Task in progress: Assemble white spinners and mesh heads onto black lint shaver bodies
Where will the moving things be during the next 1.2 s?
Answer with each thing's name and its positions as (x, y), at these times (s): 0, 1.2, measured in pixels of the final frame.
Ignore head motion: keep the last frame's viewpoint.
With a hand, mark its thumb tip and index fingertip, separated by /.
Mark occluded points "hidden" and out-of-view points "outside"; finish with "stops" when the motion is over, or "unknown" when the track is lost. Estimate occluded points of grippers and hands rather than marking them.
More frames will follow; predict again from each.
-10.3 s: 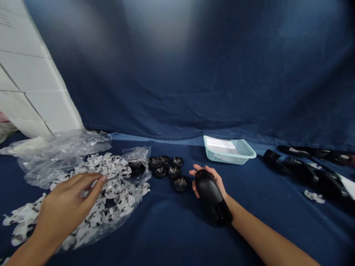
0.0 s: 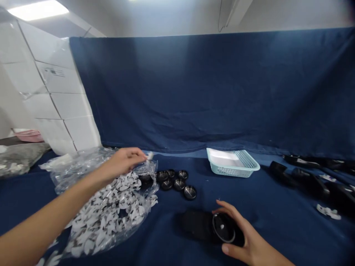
white plastic spinner: (149, 156) (191, 221)
left hand: (148, 158)/(145, 164) (187, 221)/(185, 221)
right hand: (225, 248)/(219, 203) (226, 247)/(216, 212)

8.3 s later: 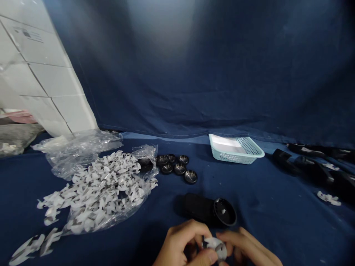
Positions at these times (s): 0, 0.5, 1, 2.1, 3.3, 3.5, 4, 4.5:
white plastic spinner: (216, 249) (221, 255) (234, 236) (227, 204) (226, 208) (226, 207) (227, 211) (225, 200)
left hand: (216, 257)/(213, 250) (223, 265)/(213, 249) (216, 264)/(207, 237) (196, 215)/(202, 203) (197, 220)/(206, 209) (197, 221)/(206, 210) (196, 224)/(207, 210) (198, 218)/(206, 208)

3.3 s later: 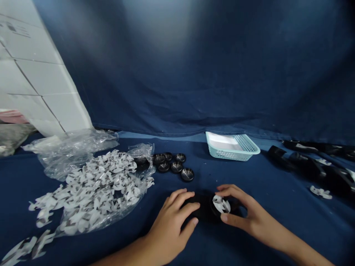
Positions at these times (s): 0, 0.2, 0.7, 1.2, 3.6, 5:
black lint shaver body: (205, 208) (206, 208) (206, 208) (208, 212) (203, 212) (204, 220)
white plastic spinner: (221, 205) (221, 204) (222, 208) (221, 197) (215, 238) (219, 222)
left hand: (193, 218)/(201, 207) (193, 219)/(201, 207) (192, 222)/(202, 207) (194, 216)/(201, 205) (193, 220)/(196, 212) (194, 212)/(199, 212)
right hand: (221, 214)/(216, 198) (220, 216)/(216, 197) (226, 210)/(213, 201) (225, 197)/(216, 193) (232, 242)/(217, 235) (227, 224)/(222, 220)

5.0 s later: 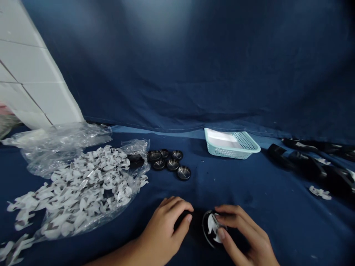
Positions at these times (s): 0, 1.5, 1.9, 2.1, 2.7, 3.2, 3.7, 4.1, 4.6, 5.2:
black lint shaver body: (200, 225) (199, 225) (198, 225) (198, 224) (199, 225) (199, 225) (198, 225) (198, 225) (201, 223) (208, 236)
white plastic spinner: (215, 228) (215, 229) (215, 229) (215, 230) (215, 228) (215, 230) (214, 229) (214, 228) (210, 210) (210, 217)
left hand: (189, 215)/(195, 215) (188, 214)/(195, 215) (188, 215)/(195, 215) (188, 215)/(195, 215) (188, 215)/(195, 215) (188, 216)/(194, 216) (188, 214)/(194, 215) (188, 216)/(194, 215) (192, 233)/(190, 225) (199, 254)/(201, 241)
right hand: (224, 230)/(219, 226) (225, 235)/(218, 229) (226, 235)/(219, 225) (231, 242)/(220, 235) (221, 257)/(210, 223) (225, 241)/(219, 225) (231, 233)/(223, 232) (232, 232)/(222, 228) (227, 225)/(228, 205) (214, 236)/(209, 203)

